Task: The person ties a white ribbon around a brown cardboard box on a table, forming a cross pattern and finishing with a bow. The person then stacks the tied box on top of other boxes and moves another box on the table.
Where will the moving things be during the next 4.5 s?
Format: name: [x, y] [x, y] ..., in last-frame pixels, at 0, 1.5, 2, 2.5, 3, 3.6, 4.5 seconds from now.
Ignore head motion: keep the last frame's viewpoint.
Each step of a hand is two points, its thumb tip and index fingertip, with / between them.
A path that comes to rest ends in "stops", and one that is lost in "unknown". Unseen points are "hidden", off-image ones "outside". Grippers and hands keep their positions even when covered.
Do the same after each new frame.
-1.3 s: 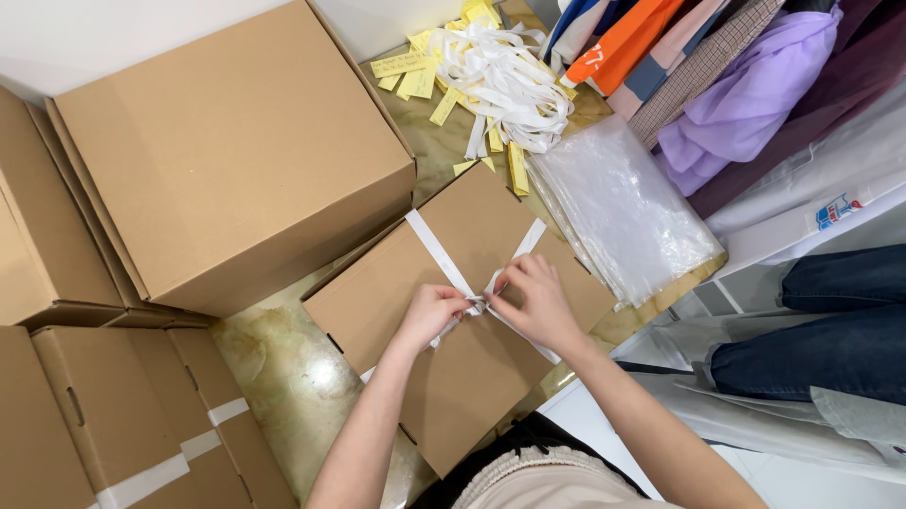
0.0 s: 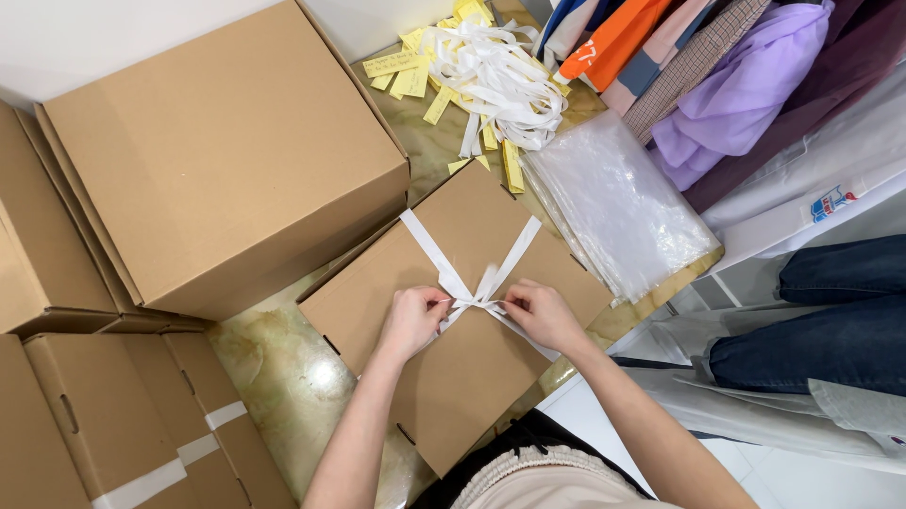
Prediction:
brown cardboard box tied with ribbon: [456, 314] [458, 320] [445, 399] outside hidden outside outside
white ribbon with bow: [474, 301] [476, 302] [447, 381] outside hidden hidden outside
left hand: [443, 309]/[449, 312] [407, 428]/[375, 424] outside outside unknown
right hand: [505, 306]/[509, 311] [564, 285]/[575, 272] [584, 406]/[570, 381] outside unknown

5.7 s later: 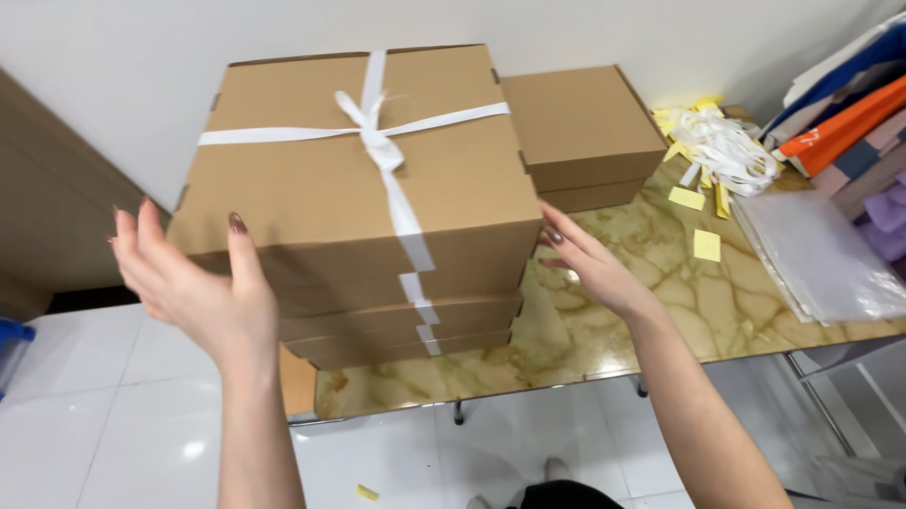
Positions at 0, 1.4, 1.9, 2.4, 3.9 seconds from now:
plain brown cardboard box: [427, 65] [427, 65] [419, 76] [416, 81] [487, 54]
left hand: [235, 225]/[154, 203] [560, 145]/[557, 146] [555, 148]/[555, 148] [551, 157]/[552, 155] [549, 81]/[526, 132]
right hand: [554, 230]/[540, 200] [504, 102]/[506, 104] [493, 108]/[497, 124] [490, 115]/[497, 128] [554, 69]/[554, 88]

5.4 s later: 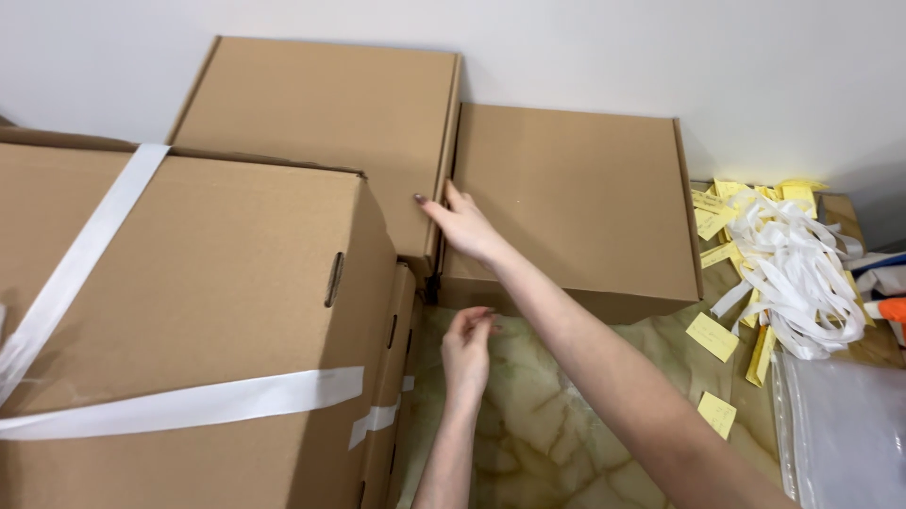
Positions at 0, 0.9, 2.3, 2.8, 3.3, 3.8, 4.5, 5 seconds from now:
plain brown cardboard box: [569, 205] [585, 206] [632, 238] [611, 243] [634, 251] [623, 254] [600, 259] [600, 238]
left hand: [489, 320]/[490, 309] [463, 264]/[436, 273] [460, 322]/[455, 308] [461, 324]/[450, 317] [474, 356]/[454, 335] [468, 338]/[452, 321] [462, 288]/[439, 293] [461, 276]/[430, 274]
right hand: [417, 196]/[448, 181] [680, 263]/[678, 271] [752, 333]/[742, 310] [737, 332]/[731, 310] [760, 371]/[748, 340] [744, 347]/[733, 322] [710, 305]/[714, 298] [695, 284]/[698, 273]

